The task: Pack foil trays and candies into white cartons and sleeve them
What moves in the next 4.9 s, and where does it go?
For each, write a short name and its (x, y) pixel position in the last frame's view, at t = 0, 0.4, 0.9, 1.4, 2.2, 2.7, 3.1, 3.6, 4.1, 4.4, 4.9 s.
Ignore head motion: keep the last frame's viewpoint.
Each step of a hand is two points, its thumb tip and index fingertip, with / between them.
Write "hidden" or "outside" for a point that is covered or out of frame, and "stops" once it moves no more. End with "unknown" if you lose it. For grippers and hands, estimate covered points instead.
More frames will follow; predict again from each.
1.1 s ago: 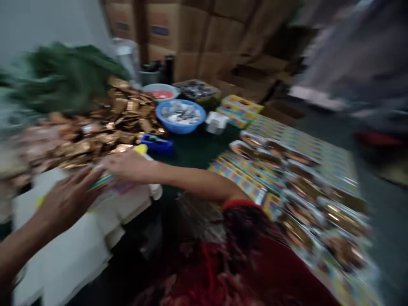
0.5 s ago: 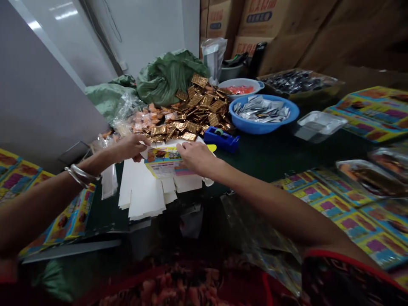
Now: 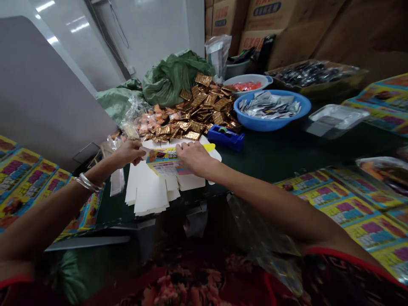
yellow printed candy carton: (169, 161) (169, 160) (170, 161) (184, 159) (181, 157) (184, 154) (181, 157) stops
left hand: (143, 154)/(142, 155) (146, 156)/(145, 156) (145, 164)/(161, 153) (169, 161)/(174, 148) (168, 158)/(173, 146) (170, 157)/(178, 145) (169, 161)/(175, 153) (169, 160)/(174, 152) (168, 161)/(173, 154) (168, 159)/(173, 153) (169, 156)/(174, 148)
right hand: (181, 154)/(179, 150) (183, 153)/(179, 150) (182, 155)/(178, 148) (208, 141)/(205, 143) (202, 155)/(196, 142) (202, 142)/(196, 145) (213, 139)/(201, 145) (232, 124)/(239, 132) (246, 143)/(250, 142) (243, 144)/(248, 143) (241, 144)/(247, 142)

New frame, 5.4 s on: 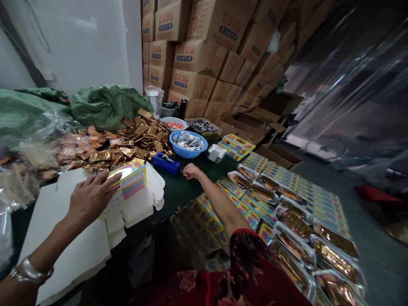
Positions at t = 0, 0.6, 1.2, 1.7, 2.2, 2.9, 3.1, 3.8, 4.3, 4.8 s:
yellow printed candy carton: (126, 184) (137, 185) (124, 182) (128, 180) (129, 182) (124, 182) (136, 193) (127, 185) (99, 224) hidden
left hand: (113, 184)/(118, 173) (122, 198)/(130, 184) (115, 187)/(120, 177) (114, 185)/(118, 177) (115, 185)/(117, 177) (107, 201)/(104, 181) (118, 214)/(120, 191) (104, 212)/(111, 190) (90, 268)/(70, 231) unknown
right hand: (179, 167)/(181, 170) (138, 182)/(144, 187) (139, 186)/(145, 184) (169, 157)/(175, 162) (178, 161)/(180, 163) (167, 181)/(168, 187) (128, 213)/(130, 222) (139, 189)/(143, 191) (136, 203)/(136, 198) unknown

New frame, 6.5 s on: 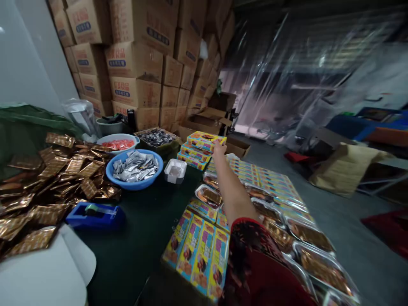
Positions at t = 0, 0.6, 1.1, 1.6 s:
white-lined folding carton: (35, 276) (35, 276) (35, 276) outside

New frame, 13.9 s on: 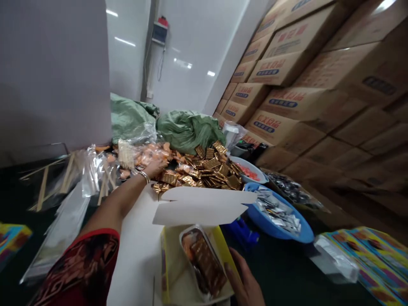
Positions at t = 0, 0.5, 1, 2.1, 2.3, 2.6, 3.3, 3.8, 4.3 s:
white-lined folding carton: (198, 242) (196, 241) (195, 239) (198, 233) (195, 231) (198, 235) (195, 233) (208, 231) (206, 238)
foil tray with gold packets: (203, 262) (202, 260) (200, 259) (199, 253) (199, 252) (201, 261) (200, 263) (208, 267) (208, 268)
orange candy in clear wrapper: hidden (168, 149) (168, 151) (117, 169) (139, 210) (181, 286) (173, 272) (178, 252) (178, 261)

